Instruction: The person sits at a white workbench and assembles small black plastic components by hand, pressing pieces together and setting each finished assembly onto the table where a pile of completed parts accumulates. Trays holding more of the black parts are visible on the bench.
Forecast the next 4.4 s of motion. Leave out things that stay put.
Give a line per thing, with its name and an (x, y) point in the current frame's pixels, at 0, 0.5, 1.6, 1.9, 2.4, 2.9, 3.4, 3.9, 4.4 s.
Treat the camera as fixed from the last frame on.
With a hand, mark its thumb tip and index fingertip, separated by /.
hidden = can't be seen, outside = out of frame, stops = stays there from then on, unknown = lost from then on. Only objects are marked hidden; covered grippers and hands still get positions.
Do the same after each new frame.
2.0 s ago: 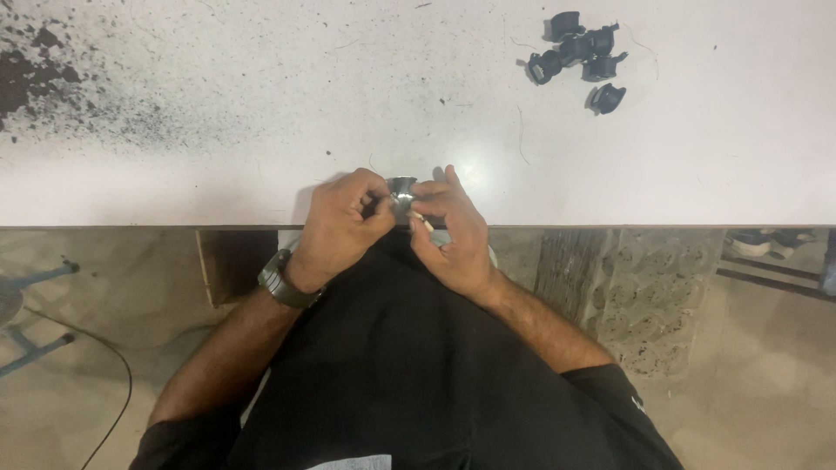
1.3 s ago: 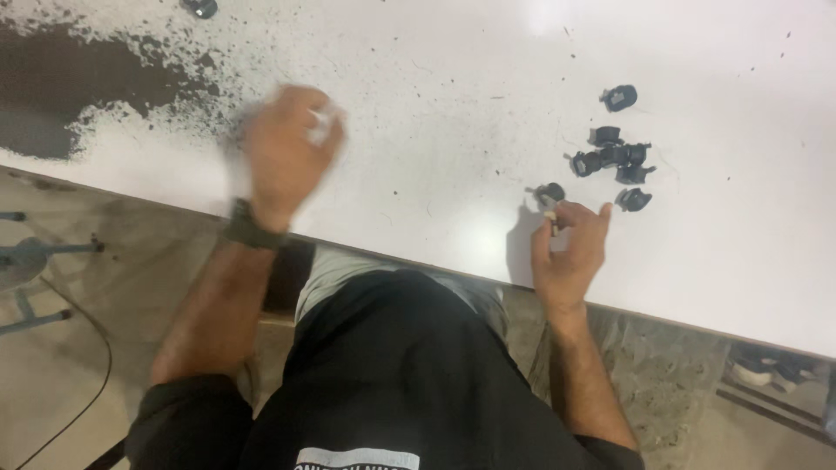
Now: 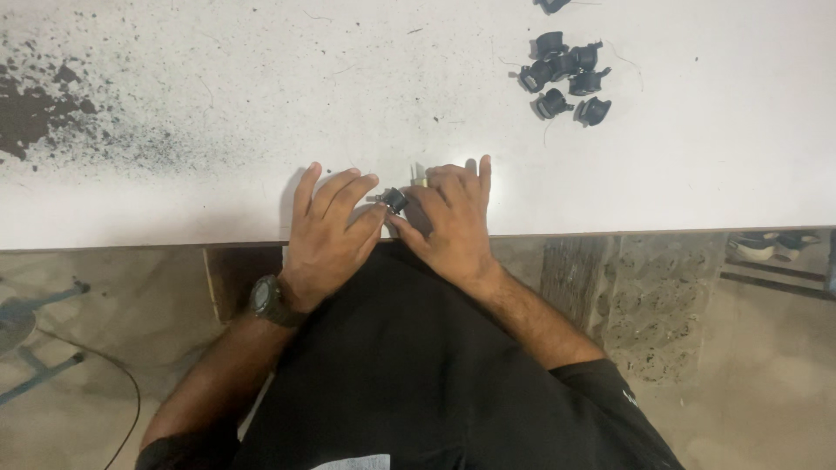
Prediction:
small blade tool with taped grip: (419, 176) (415, 233) (409, 236) (408, 237) (411, 177) (402, 185) stops
left hand: (380, 217)/(379, 209) (379, 220)/(376, 215) (378, 219)/(377, 214) (374, 219)/(375, 209) (368, 199)/(373, 188) (375, 205)/(374, 198) (367, 223)/(365, 216) stops
right hand: (401, 221)/(411, 194) (406, 228)/(405, 221) (403, 229)/(400, 227) (398, 224)/(394, 223) (392, 219)/(395, 188) (391, 226)/(393, 199) stops

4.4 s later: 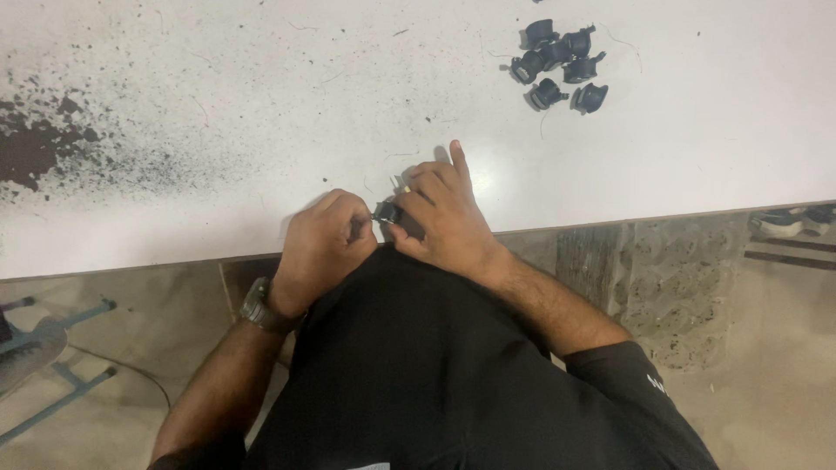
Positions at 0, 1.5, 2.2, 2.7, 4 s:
small black plastic component: (387, 211) (446, 176) (546, 114) stops
small black plastic component: hidden outside outside (346, 208) (384, 213)
small blade tool with taped grip: (402, 187) (445, 185) (493, 170) (385, 179) (420, 245)
left hand: (366, 223)/(360, 219) (390, 222)/(391, 214) outside (352, 227)/(333, 214) (385, 236)/(372, 218)
right hand: (396, 230)/(398, 202) (450, 197)/(450, 193) (487, 167)/(492, 157) (375, 236)/(377, 195) (409, 237)/(411, 226)

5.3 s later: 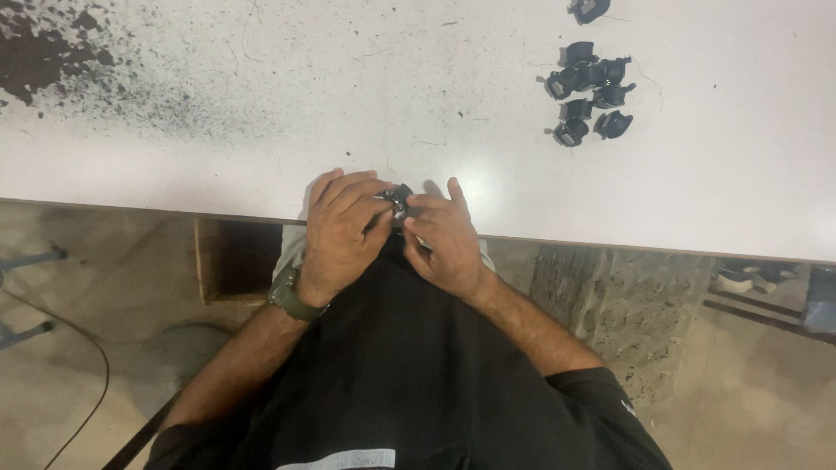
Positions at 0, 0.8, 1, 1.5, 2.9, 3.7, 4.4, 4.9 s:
small black plastic component: (398, 198) (401, 192) (394, 193) (389, 204) (537, 150) (537, 150) (537, 150) hidden
small blade tool with taped grip: hidden (435, 172) (427, 174) (417, 185) (524, 169) hidden hidden (618, 130)
bunch of black plastic components: (590, 78) (590, 78) (590, 78) (590, 78) (590, 78) (707, 79) outside hidden
left hand: (388, 213)/(389, 206) (389, 210)/(373, 179) (383, 209)/(379, 201) (387, 215)/(384, 211) (436, 215)/(431, 209) (350, 204)/(345, 202) (352, 209)/(349, 202) (129, 137)/(100, 114)
right hand: (408, 227)/(409, 225) (412, 218)/(419, 185) (403, 214)/(411, 184) (400, 226)/(408, 197) (508, 171)/(514, 158) (626, 21)/(647, 1) (680, 97)/(688, 81) (624, 134)/(623, 123)

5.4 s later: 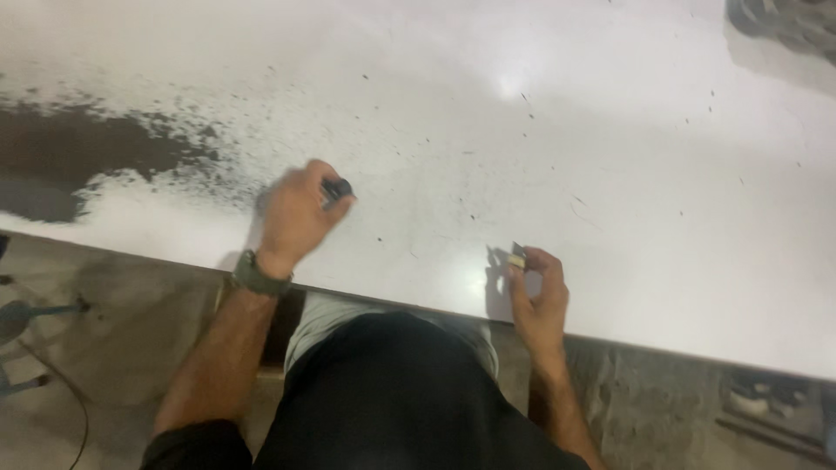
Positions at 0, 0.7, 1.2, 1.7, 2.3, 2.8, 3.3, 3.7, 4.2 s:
small black plastic component: (337, 191) (430, 274) (427, 274) (428, 275) (428, 273) (422, 276) (424, 274) (422, 278) (425, 283)
small blade tool with taped grip: (517, 257) (448, 259) (449, 290) (442, 311) (439, 310) (441, 300) (442, 290) (441, 262) (438, 265)
left hand: (355, 198)/(336, 181) (417, 291)/(419, 280) (420, 300)/(414, 277) (417, 290)/(416, 279) (415, 287)/(414, 278) (413, 288)/(413, 281) (413, 288)/(408, 264) (405, 284)/(406, 274) (411, 296)/(413, 290)
right hand: (514, 269)/(524, 254) (421, 291)/(435, 266) (445, 299)/(452, 284) (431, 304)/(435, 296) (429, 302)/(433, 295) (426, 304)/(428, 301) (442, 297)/(436, 289) (421, 297)/(428, 272) (419, 299)/(429, 277)

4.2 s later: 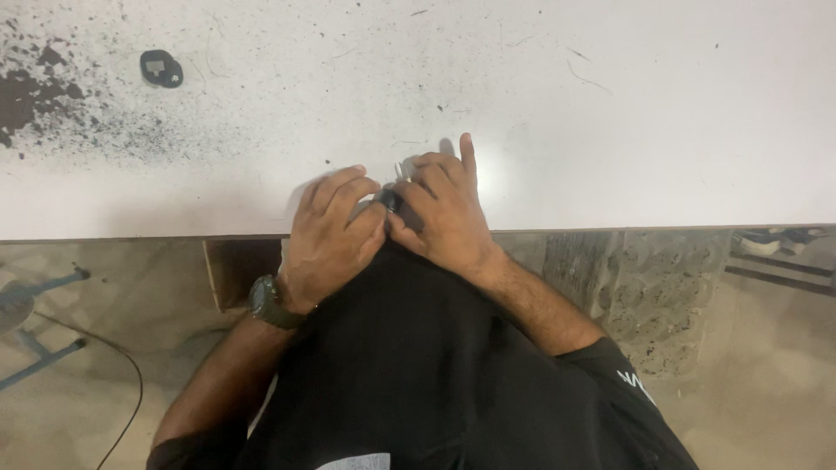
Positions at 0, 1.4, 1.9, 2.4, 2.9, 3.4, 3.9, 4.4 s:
small black plastic component: (161, 69) (161, 69) (161, 69) (161, 69) (161, 69) (177, 86) (399, 196) (399, 188)
small blade tool with taped grip: (406, 171) (422, 238) (430, 232) (578, 111) (541, 145) (541, 148) (414, 156) (419, 148)
left hand: (379, 217)/(378, 210) (384, 213)/(375, 213) (384, 213)/(377, 207) (198, 218)/(195, 216) (156, 171)/(68, 128) (238, 62)/(200, 45) (386, 168)/(380, 159) (389, 189)/(399, 161)
right hand: (391, 216)/(397, 188) (407, 230)/(407, 220) (416, 217)/(414, 208) (552, 137)/(565, 126) (555, 154)/(565, 140) (543, 162)/(543, 155) (401, 202)/(404, 168) (401, 197)/(411, 156)

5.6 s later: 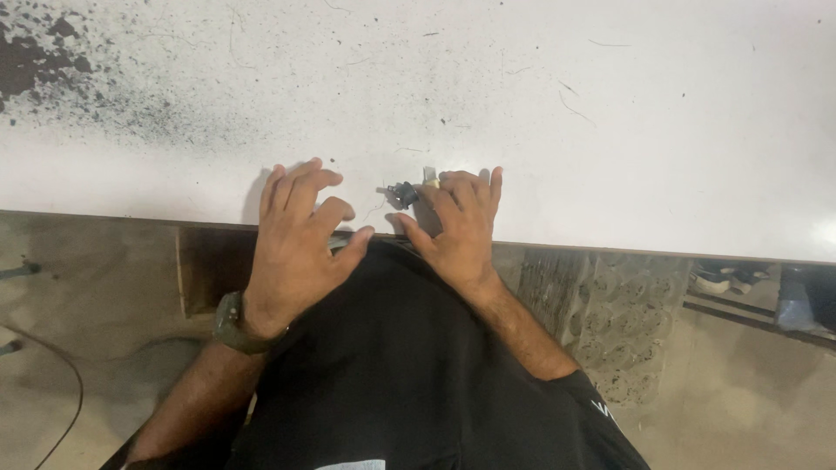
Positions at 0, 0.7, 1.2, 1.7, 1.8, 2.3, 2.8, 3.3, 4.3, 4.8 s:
small black plastic component: (404, 195) (404, 193) (402, 196) (401, 197) (401, 197) (399, 197) (400, 195) (399, 203) stops
small blade tool with taped grip: (430, 179) (420, 227) (417, 229) (418, 231) (418, 230) (417, 239) (434, 169) (419, 181) (417, 184) (419, 240)
left hand: (367, 235)/(350, 224) (389, 209)/(387, 198) (387, 215)/(386, 213) (386, 210)/(385, 204) (386, 211)/(385, 204) (385, 210)/(386, 203) (376, 203)/(370, 178) (375, 211)/(375, 202) (373, 213)/(365, 209) (384, 216)/(374, 212)
right hand: (410, 216)/(424, 192) (411, 223)/(418, 213) (409, 222)/(412, 214) (408, 223)/(412, 217) (410, 223)/(413, 219) (405, 221)/(403, 217) (410, 214)/(417, 187) (394, 220)/(406, 196) (400, 224)/(405, 195) (406, 231)/(409, 222)

